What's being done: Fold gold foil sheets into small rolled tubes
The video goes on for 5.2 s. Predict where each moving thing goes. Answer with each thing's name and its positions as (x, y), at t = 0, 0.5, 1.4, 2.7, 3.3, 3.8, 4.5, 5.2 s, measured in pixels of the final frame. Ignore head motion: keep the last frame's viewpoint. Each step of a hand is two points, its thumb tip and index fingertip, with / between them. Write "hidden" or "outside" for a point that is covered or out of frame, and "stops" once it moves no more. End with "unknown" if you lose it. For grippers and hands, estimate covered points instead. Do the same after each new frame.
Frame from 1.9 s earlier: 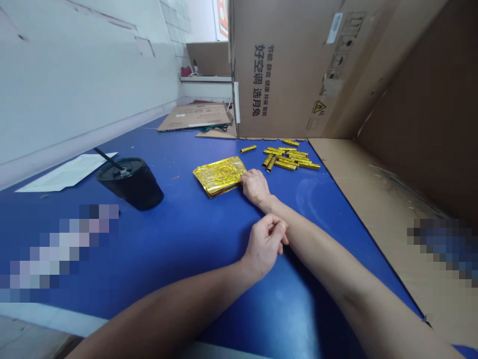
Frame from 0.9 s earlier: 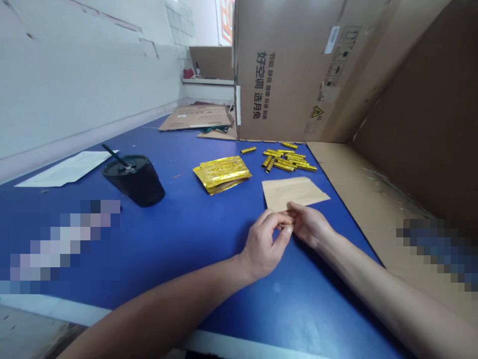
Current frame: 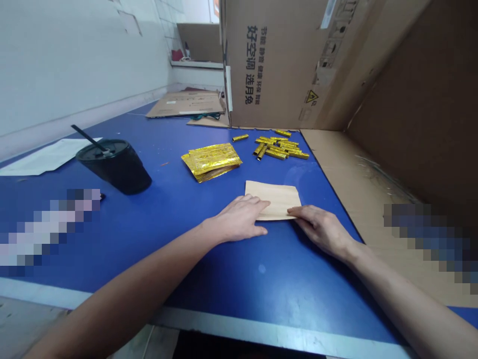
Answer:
gold foil sheet with tan paper backing: (273, 200) (280, 215) (283, 218) (286, 211) (287, 213) (280, 210) (278, 212) (282, 213)
left hand: (266, 231)/(271, 204) (259, 207)/(258, 207) (268, 206)/(265, 205) (265, 197)/(263, 200) (262, 198)/(262, 203) (258, 196)/(260, 201) (295, 249)/(289, 214) (293, 250)/(296, 219)
right hand: (296, 219)/(286, 215) (298, 212)/(300, 219) (302, 210)/(304, 215) (311, 204)/(307, 202) (310, 202)/(308, 209) (306, 200)/(300, 208) (303, 205)/(299, 210) (267, 242)/(267, 208)

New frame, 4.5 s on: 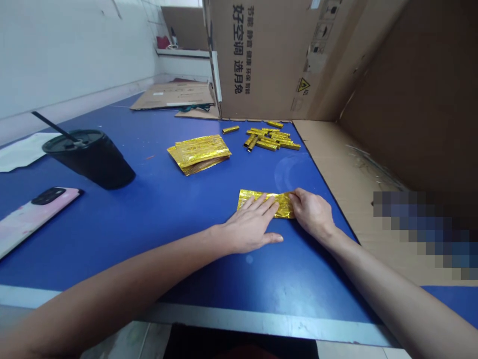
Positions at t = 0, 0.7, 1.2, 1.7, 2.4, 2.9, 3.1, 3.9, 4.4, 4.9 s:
gold foil sheet with tan paper backing: (267, 203) (271, 204) (268, 204) (262, 203) (266, 204) (269, 206) (268, 207) (258, 196) (264, 196) (266, 197)
left hand: (284, 239)/(278, 205) (282, 241)/(286, 209) (287, 244)/(280, 204) (260, 248)/(247, 204) (269, 251)/(264, 206) (277, 274)/(272, 216) (276, 275)/(271, 218) (294, 246)/(283, 196) (258, 228)/(250, 191) (258, 229)/(258, 197)
right hand: (292, 195)/(290, 201) (254, 233)/(256, 199) (267, 219)/(270, 191) (268, 220)/(269, 190) (273, 209)/(271, 186) (254, 246)/(252, 208) (272, 223)/(270, 195) (272, 231)/(275, 199) (275, 225)/(277, 196) (261, 246)/(256, 209)

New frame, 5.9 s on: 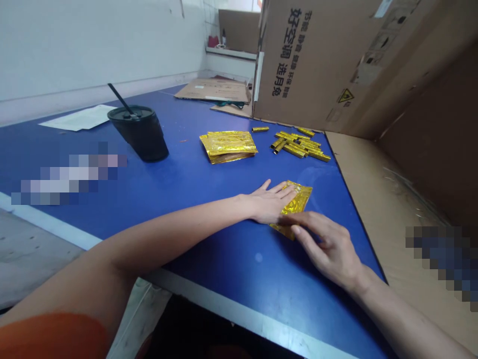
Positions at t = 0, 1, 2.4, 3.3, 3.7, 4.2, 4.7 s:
gold foil sheet with tan paper backing: (291, 208) (279, 205) (282, 211) (291, 210) (289, 205) (290, 198) (288, 204)
left hand: (297, 220)/(298, 194) (288, 227)/(282, 199) (282, 241)/(276, 234) (266, 230)/(267, 217) (270, 234)/(267, 213) (261, 208)/(262, 212) (261, 206)/(263, 208)
right hand: (295, 230)/(284, 218) (280, 239)/(292, 208) (292, 226)/(291, 202) (329, 198)/(334, 191) (306, 237)/(300, 236) (309, 222)/(304, 225) (307, 217)/(307, 231)

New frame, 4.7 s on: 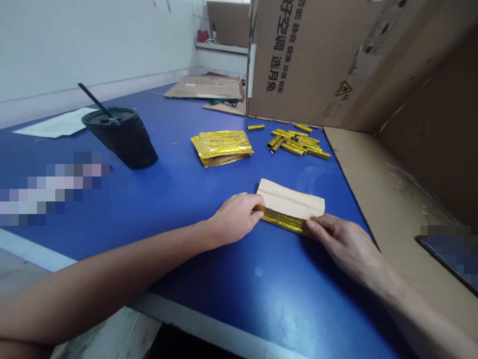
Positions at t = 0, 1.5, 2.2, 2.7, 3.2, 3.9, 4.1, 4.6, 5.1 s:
left hand: (259, 212)/(262, 214) (258, 211)/(258, 209) (257, 207)/(265, 196) (280, 238)/(279, 220) (277, 233)/(271, 201) (286, 226)/(279, 192) unknown
right hand: (309, 222)/(310, 237) (304, 224)/(310, 230) (299, 234)/(284, 225) (294, 239)/(273, 224) (281, 253)/(271, 242) (292, 252)/(277, 246) (277, 276)/(268, 243) (264, 303)/(263, 247) (263, 305)/(263, 247)

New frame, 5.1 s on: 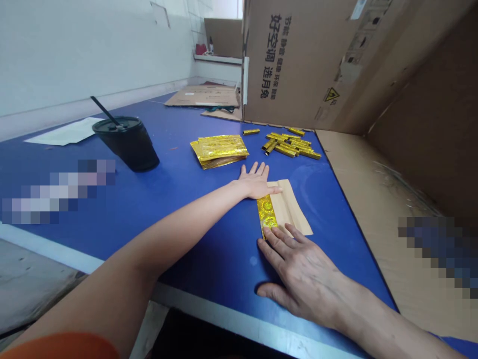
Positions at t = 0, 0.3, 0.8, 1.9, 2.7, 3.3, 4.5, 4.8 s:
gold foil sheet with tan paper backing: (282, 207) (284, 210) (283, 209) (289, 240) (277, 229) (273, 217) (272, 221) (265, 215)
left hand: (283, 189)/(269, 167) (284, 190)/(272, 176) (276, 216)/(274, 196) (266, 265)/(279, 240) (265, 241)/(266, 227) (284, 262)/(270, 209) (273, 249)/(265, 211) (315, 261)/(292, 200)
right hand: (257, 290)/(258, 240) (257, 291)/(258, 239) (257, 296)/(255, 242) (283, 221)/(279, 203) (281, 227)/(283, 202) (275, 234)/(283, 202) (281, 237)/(285, 206) (279, 241)/(280, 206)

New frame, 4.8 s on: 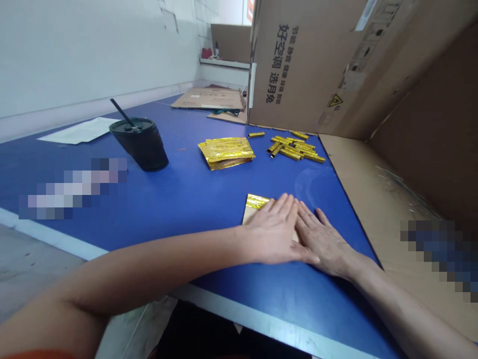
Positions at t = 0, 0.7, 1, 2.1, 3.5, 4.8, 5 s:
gold foil sheet with tan paper backing: (270, 215) (276, 219) (280, 217) (279, 215) (274, 214) (275, 224) (277, 223)
left hand: (321, 260)/(297, 202) (268, 257)/(264, 209) (255, 228)/(262, 214) (260, 218)/(270, 207) (275, 266)/(269, 216) (290, 337)/(284, 253) (292, 311)/(287, 240)
right hand: (284, 242)/(285, 208) (287, 240)/(288, 205) (300, 240)/(291, 215) (298, 220)/(304, 224) (299, 225)/(290, 210) (290, 227)/(280, 210) (289, 229)/(280, 210)

